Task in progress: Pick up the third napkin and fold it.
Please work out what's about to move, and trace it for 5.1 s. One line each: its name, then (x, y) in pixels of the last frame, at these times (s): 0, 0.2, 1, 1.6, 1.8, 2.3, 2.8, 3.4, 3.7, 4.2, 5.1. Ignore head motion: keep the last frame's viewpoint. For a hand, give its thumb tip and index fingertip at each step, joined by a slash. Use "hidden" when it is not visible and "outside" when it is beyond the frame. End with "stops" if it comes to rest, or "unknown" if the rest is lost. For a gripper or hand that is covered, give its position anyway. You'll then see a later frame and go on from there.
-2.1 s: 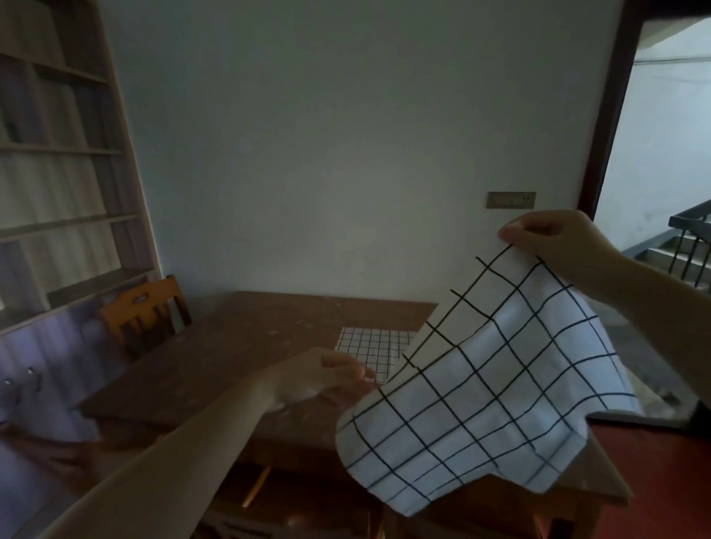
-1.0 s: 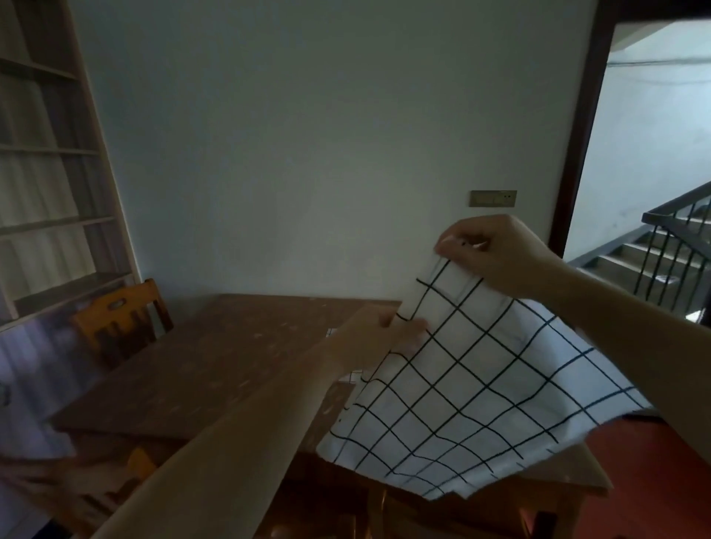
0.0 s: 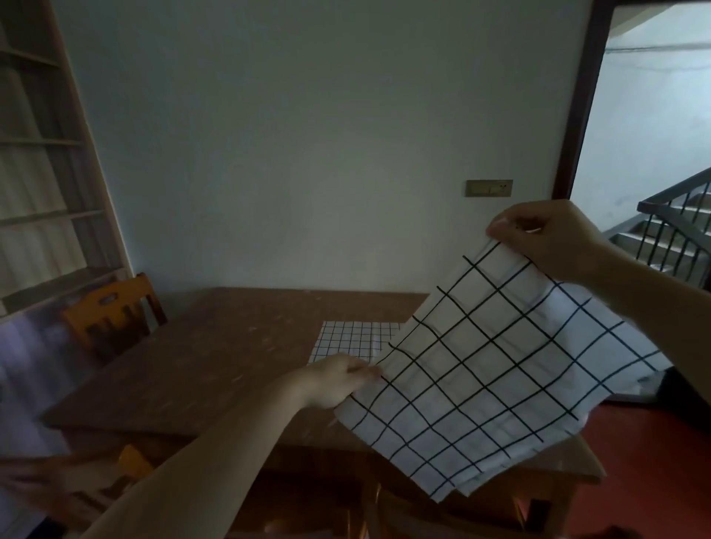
white napkin with black grid: (494, 372) (511, 361) (412, 380) (427, 358) (433, 365) (427, 369) (426, 397) (425, 420) (421, 404) (430, 397) (400, 408)
left hand: (390, 368)/(384, 385) (372, 384)/(357, 408) (382, 288)/(379, 303) (366, 295)/(371, 301) (367, 301)/(371, 311) (359, 306)/(369, 317) (356, 322)/(368, 330) (378, 376)/(347, 327) (365, 353)/(363, 327) (359, 349)/(364, 343) (373, 356)/(371, 346)
right hand: (489, 226)/(486, 230) (505, 214)/(502, 214) (495, 311)/(506, 317) (504, 252)/(514, 282) (508, 251)/(527, 282) (506, 242)/(515, 281) (470, 359)/(487, 368) (479, 351)/(477, 350) (484, 354)/(508, 308) (507, 364)/(487, 349) (438, 352)/(431, 334)

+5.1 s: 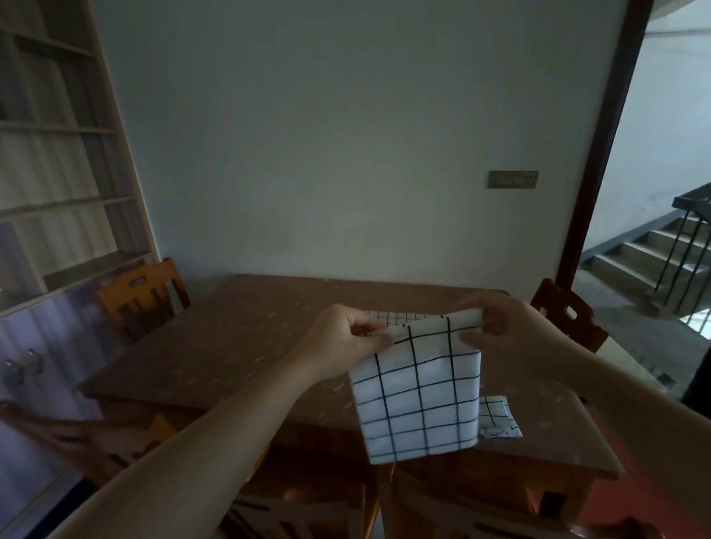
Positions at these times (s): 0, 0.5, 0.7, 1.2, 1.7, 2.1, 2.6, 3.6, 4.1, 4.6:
white napkin with black grid: (419, 387) (419, 376) (427, 374) (423, 378) (431, 363) (444, 395) (421, 377) (463, 331) (462, 341) (471, 339)
left hand: (394, 335)/(392, 327) (398, 296)/(398, 297) (404, 299)/(399, 301) (401, 291)/(401, 292) (398, 294)/(390, 299) (464, 314)/(456, 317) (441, 287)/(441, 287) (410, 284)/(411, 313) (413, 325)/(420, 319) (397, 316)/(402, 324)
right hand: (458, 335)/(452, 317) (480, 317)/(478, 314) (490, 316)/(490, 317) (502, 315)/(498, 309) (504, 301)/(497, 301) (468, 298)/(463, 299) (481, 390)/(492, 398) (501, 305)/(504, 327) (514, 338)/(519, 342) (538, 309)/(533, 320)

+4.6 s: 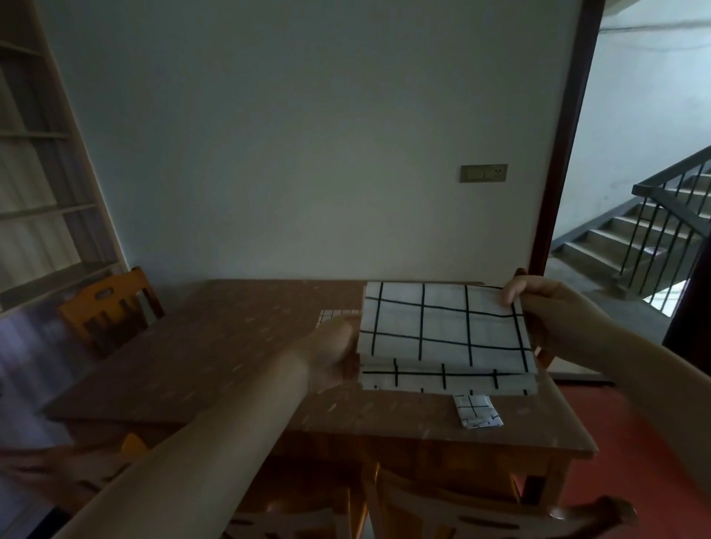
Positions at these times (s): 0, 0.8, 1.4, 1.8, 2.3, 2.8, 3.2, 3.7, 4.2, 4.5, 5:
white napkin with black grid: (446, 337) (440, 322) (438, 315) (428, 291) (444, 309) (441, 315) (443, 325) (445, 311) (448, 313) (452, 315) (447, 335)
left hand: (371, 318)/(378, 324) (402, 320)/(408, 304) (391, 310)/(396, 291) (426, 310)/(430, 315) (412, 308)/(425, 316) (395, 303)/(412, 306) (403, 302)/(422, 308) (407, 295)/(407, 327) (412, 295)/(405, 328) (416, 302)/(408, 335) (412, 298)/(432, 303)
right hand: (508, 303)/(503, 315) (511, 293)/(486, 301) (487, 336)/(487, 343) (467, 326)/(468, 337) (477, 314)/(491, 337) (483, 280)/(486, 307) (496, 273)/(493, 297) (473, 321)/(474, 357) (466, 337)/(461, 356) (481, 323)/(470, 336) (498, 314)/(480, 323)

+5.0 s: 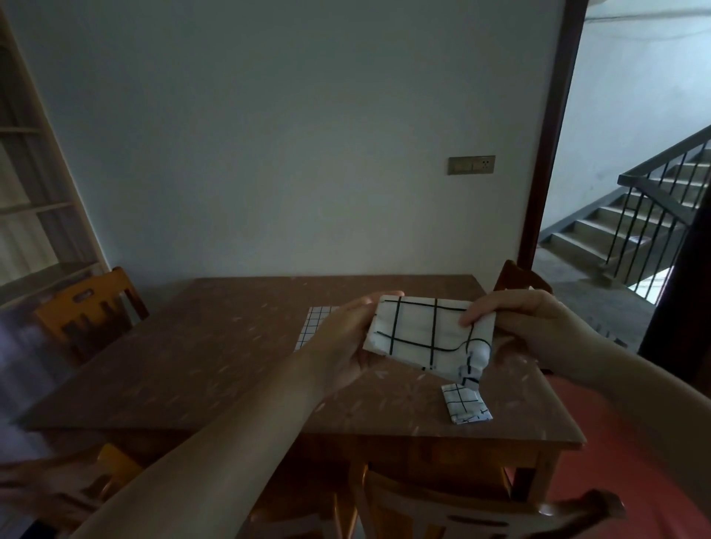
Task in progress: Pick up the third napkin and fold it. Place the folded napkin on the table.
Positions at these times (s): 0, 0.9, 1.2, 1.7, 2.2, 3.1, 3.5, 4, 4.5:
white napkin with black grid: (431, 336) (429, 324) (435, 332) (436, 365) (348, 348) (291, 393) (274, 397) (285, 396) (284, 396)
left hand: (393, 297)/(415, 302) (397, 307)/(400, 325) (411, 315)/(417, 322) (419, 356)/(418, 367) (330, 313)/(341, 329) (271, 406)/(276, 404) (256, 406)/(258, 401) (270, 403)/(275, 394) (277, 341)/(278, 334)
right hand: (484, 312)/(465, 323) (463, 332)/(451, 335) (464, 345)/(459, 345) (445, 299)/(445, 323) (340, 327)/(347, 337) (301, 405)/(294, 405) (288, 407)/(283, 402) (298, 401)/(298, 398) (325, 351)/(324, 350)

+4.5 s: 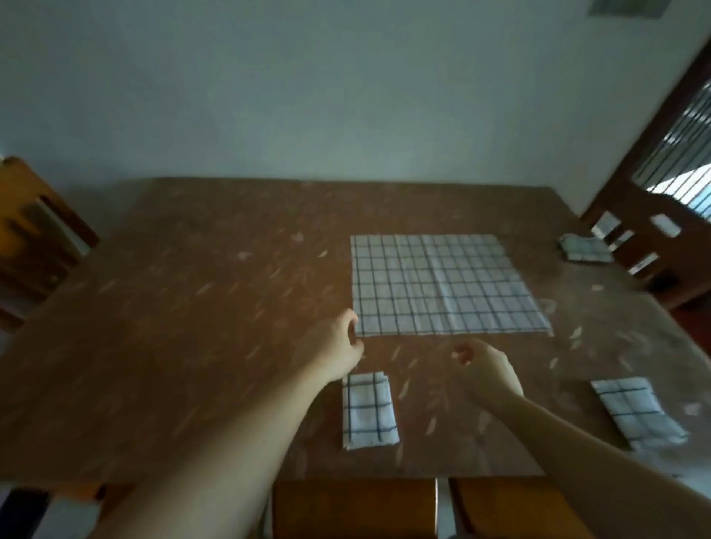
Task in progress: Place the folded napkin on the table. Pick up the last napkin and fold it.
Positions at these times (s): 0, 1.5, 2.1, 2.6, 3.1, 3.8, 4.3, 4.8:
white napkin with black grid: (439, 282) (450, 298) (678, 302) hidden hidden hidden hidden hidden
left hand: (362, 336)/(358, 319) (403, 297)/(398, 311) (633, 192)/(523, 148) unknown
right hand: (455, 358)/(450, 356) (484, 288)/(481, 293) outside unknown

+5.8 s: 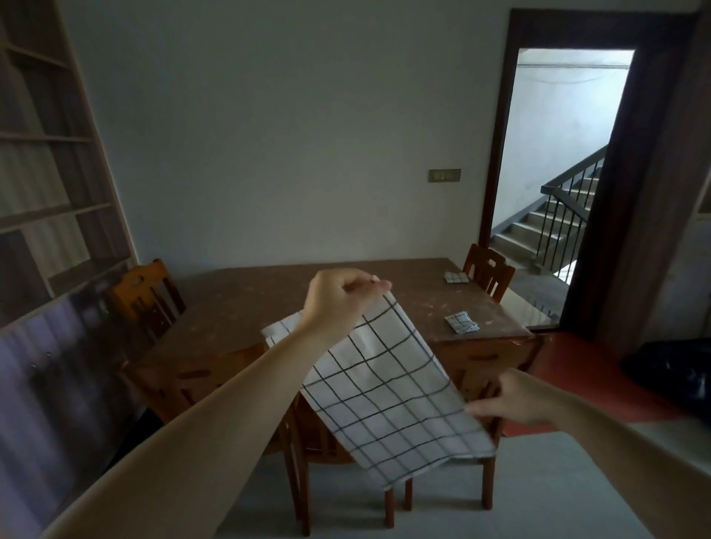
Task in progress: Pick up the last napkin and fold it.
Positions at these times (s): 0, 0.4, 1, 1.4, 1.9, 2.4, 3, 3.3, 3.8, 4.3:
white napkin with black grid: (383, 389) (393, 405) (401, 391) (396, 390) (387, 396) (388, 436) (379, 421) (378, 367) (414, 316) (444, 352)
left hand: (389, 278)/(386, 288) (391, 321)/(383, 291) (341, 294)/(344, 289) (331, 285)/(340, 276) (310, 281)/(326, 286) (382, 280)/(379, 270) (410, 255)/(379, 264) (378, 202)/(351, 219) (313, 237)/(350, 266) (378, 332)/(378, 325)
right hand: (462, 409)/(468, 396) (400, 322)/(401, 328) (475, 296)/(466, 295) (471, 288)/(467, 288) (472, 284)/(467, 289) (410, 289)/(434, 314) (410, 294)/(413, 314) (422, 391)/(452, 378) (439, 251)/(424, 261) (453, 266)/(450, 275)

